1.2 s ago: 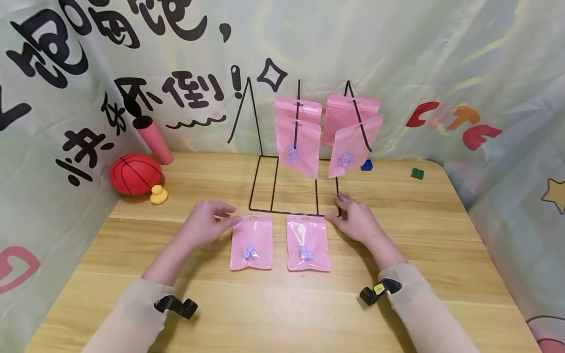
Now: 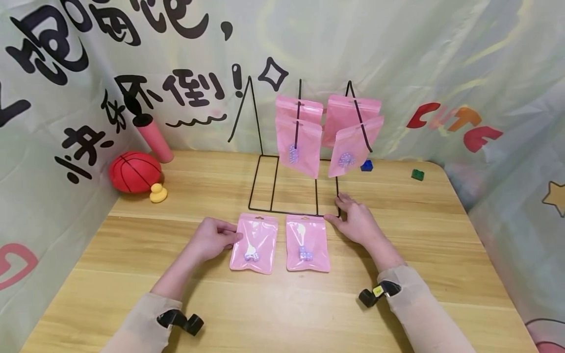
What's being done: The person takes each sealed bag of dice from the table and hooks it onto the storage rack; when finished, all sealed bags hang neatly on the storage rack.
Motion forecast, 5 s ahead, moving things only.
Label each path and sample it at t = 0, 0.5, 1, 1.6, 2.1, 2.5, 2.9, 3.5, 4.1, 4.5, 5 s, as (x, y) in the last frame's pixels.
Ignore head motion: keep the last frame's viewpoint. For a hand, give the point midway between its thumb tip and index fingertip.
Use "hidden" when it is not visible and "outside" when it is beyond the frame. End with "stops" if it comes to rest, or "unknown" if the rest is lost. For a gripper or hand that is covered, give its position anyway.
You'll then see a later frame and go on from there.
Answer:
pink sealed bag of dice: (254, 244) (259, 228) (252, 200) (230, 170) (233, 165) (238, 149) (240, 139) (243, 134) stops
left hand: (245, 237) (246, 226) (235, 200) (214, 169) (216, 161) (222, 146) (226, 136) (228, 133) (222, 161) (240, 194) (274, 227)

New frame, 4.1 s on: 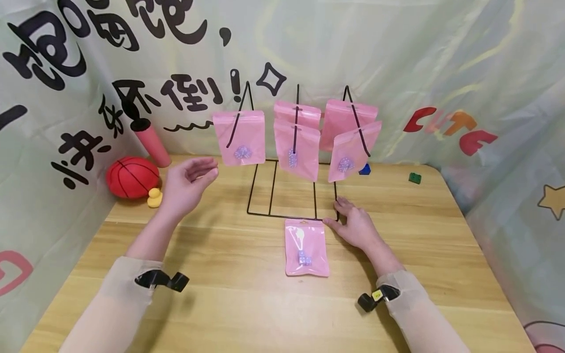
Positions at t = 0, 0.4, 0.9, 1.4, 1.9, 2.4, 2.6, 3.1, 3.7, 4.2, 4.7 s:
pink sealed bag of dice: (305, 248) (305, 248) (305, 248) (305, 248) (307, 248) (304, 237) (303, 233) (290, 213) (261, 193) (236, 177) (233, 171)
left hand: (220, 165) (238, 198) (272, 231) (288, 239) (295, 242) (291, 235) (289, 232) (275, 215) (243, 194) (218, 179) (215, 172)

